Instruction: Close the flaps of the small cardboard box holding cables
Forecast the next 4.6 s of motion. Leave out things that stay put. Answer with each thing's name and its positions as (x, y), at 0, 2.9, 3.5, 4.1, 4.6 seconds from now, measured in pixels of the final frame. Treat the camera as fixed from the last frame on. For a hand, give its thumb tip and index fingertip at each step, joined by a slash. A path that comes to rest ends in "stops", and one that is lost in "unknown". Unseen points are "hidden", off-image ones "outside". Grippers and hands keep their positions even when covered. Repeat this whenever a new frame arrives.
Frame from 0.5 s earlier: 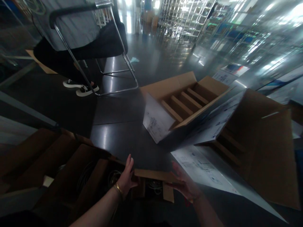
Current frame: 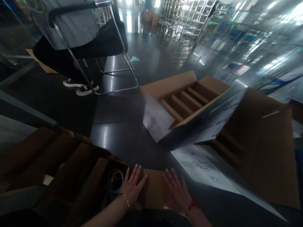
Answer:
small brown cardboard cable box: (153, 189) (141, 185) stops
small brown cardboard cable box: (104, 190) (120, 176) (111, 179) stops
left hand: (139, 205)/(146, 175) (115, 200)/(117, 186) (123, 190)/(123, 171) (122, 186)/(122, 172) (121, 186)/(121, 172)
right hand: (166, 205)/(164, 174) (135, 165)/(133, 158) (130, 163)/(130, 154) (129, 161)/(130, 154) (128, 161)/(128, 154)

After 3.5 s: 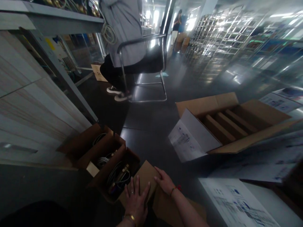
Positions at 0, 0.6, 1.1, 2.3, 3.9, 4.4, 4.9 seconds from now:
small brown cardboard cable box: (118, 177) (118, 177) (118, 177) (118, 177) (118, 177) (124, 174) (129, 171)
left hand: (146, 205)/(148, 183) (145, 199)/(148, 184) (144, 200)/(146, 184) (139, 206)/(146, 191) unknown
right hand: (156, 178)/(155, 167) (155, 175)/(155, 167) (154, 175)/(153, 166) (152, 180)/(153, 173) unknown

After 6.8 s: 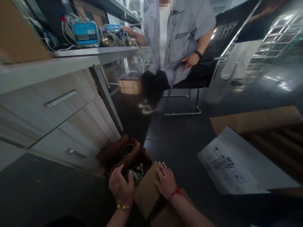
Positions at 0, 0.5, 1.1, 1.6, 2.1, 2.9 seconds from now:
small brown cardboard cable box: (135, 172) (126, 180) (122, 194) (123, 189) (123, 189) (123, 193)
right hand: (158, 179)/(156, 167) (141, 171)/(141, 171) (136, 164)/(135, 172) (135, 182)/(136, 171) unknown

